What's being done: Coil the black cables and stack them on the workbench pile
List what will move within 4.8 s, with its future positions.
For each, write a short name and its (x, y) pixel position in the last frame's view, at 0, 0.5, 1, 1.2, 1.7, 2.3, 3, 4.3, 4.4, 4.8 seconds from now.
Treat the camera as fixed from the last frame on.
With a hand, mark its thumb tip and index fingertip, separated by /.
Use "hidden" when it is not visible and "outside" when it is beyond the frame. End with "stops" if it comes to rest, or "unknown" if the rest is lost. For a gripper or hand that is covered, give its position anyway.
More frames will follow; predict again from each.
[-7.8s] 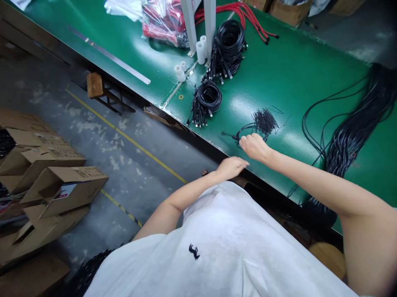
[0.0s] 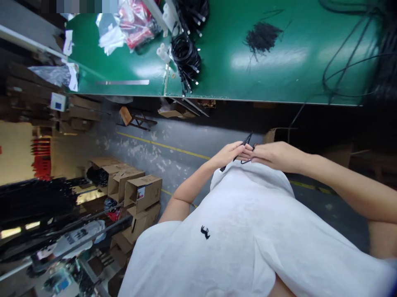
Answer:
black cable: (246, 149) (258, 151) (219, 138) (217, 136) (250, 150) (223, 137) (215, 135) (219, 137) (233, 139) (251, 154)
left hand: (249, 145)/(250, 149) (255, 140)/(260, 145) (199, 128)/(206, 131) (206, 127)/(212, 129) (243, 139)/(240, 151) (207, 128)/(213, 123) (215, 125)/(219, 126) (225, 128)/(225, 133) (242, 138)/(241, 142) (249, 145)/(250, 152)
right hand: (251, 163)/(255, 166) (264, 135)/(265, 137) (321, 131)/(321, 137) (297, 171)/(292, 177) (285, 113)/(279, 123) (292, 134)/(295, 141) (265, 156)/(255, 156) (272, 175)/(263, 175) (267, 158)/(259, 162) (269, 133)/(265, 139)

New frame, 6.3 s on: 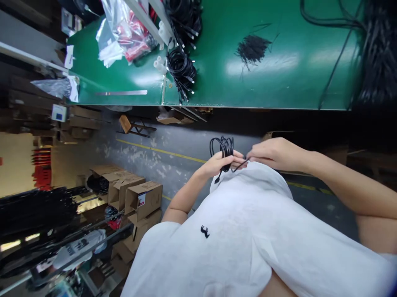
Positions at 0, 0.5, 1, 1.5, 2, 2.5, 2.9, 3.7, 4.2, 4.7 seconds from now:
black cable: (223, 153) (215, 151) (222, 155) (231, 176) (225, 172) (224, 124) (221, 93) (225, 78) (223, 85) (214, 94)
black twist tie: hidden hidden hidden hidden hidden (275, 34) (275, 34) (259, 70) (222, 89) (215, 100)
left hand: (238, 156)/(242, 156) (187, 141)/(197, 143) (234, 155)/(237, 159) (239, 188)/(240, 192) (224, 172)/(221, 172) (215, 117)/(216, 126) (217, 88)/(217, 102) (220, 74)/(225, 89) (219, 80)/(220, 87) (213, 97)/(213, 102)
right hand: (250, 163)/(250, 166) (288, 131)/(290, 133) (254, 162)/(253, 166) (238, 167)/(227, 168) (227, 165)/(229, 165) (238, 117)/(237, 123) (256, 76)/(259, 76) (257, 71)/(256, 69) (223, 89)/(223, 93) (216, 99)/(217, 104)

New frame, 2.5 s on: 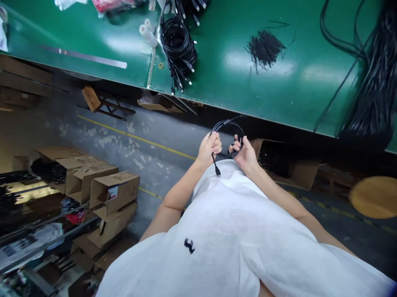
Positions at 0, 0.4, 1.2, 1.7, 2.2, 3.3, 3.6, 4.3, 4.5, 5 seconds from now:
black cable: (227, 139) (231, 103) (238, 85) (235, 94) (222, 103) (229, 125) (224, 118) (237, 86) (237, 115) (238, 115)
black twist tie: (288, 45) (288, 45) (272, 82) (233, 99) (223, 111) hidden hidden hidden hidden hidden
left hand: (220, 130)/(219, 140) (228, 97)/(223, 112) (234, 79)/(235, 98) (234, 88)/(231, 96) (222, 107)/(221, 112) (229, 114)/(230, 116) (228, 109)/(230, 92) (233, 112)/(233, 95) (238, 105)/(237, 104) (239, 103)/(239, 106)
right hand: (244, 133)/(240, 138) (264, 86)/(267, 87) (270, 83)/(268, 80) (234, 98)/(233, 103) (223, 109)/(224, 114) (228, 110)/(232, 115) (226, 102)/(227, 104) (233, 104)/(235, 106) (233, 99)/(236, 102) (237, 99)/(242, 102)

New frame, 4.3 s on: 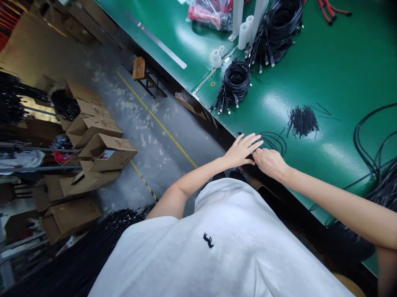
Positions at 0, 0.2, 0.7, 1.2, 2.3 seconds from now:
black cable: (268, 146) (256, 165) (256, 165) (276, 147) (260, 69)
left hand: (254, 162)/(261, 150) (261, 158)/(260, 155) (261, 156)/(260, 157) (272, 152)/(273, 150) (241, 70)/(248, 76)
right hand: (257, 157)/(257, 158) (260, 153)/(260, 155) (263, 155)/(265, 158) (270, 153)/(271, 161) (265, 81)/(262, 87)

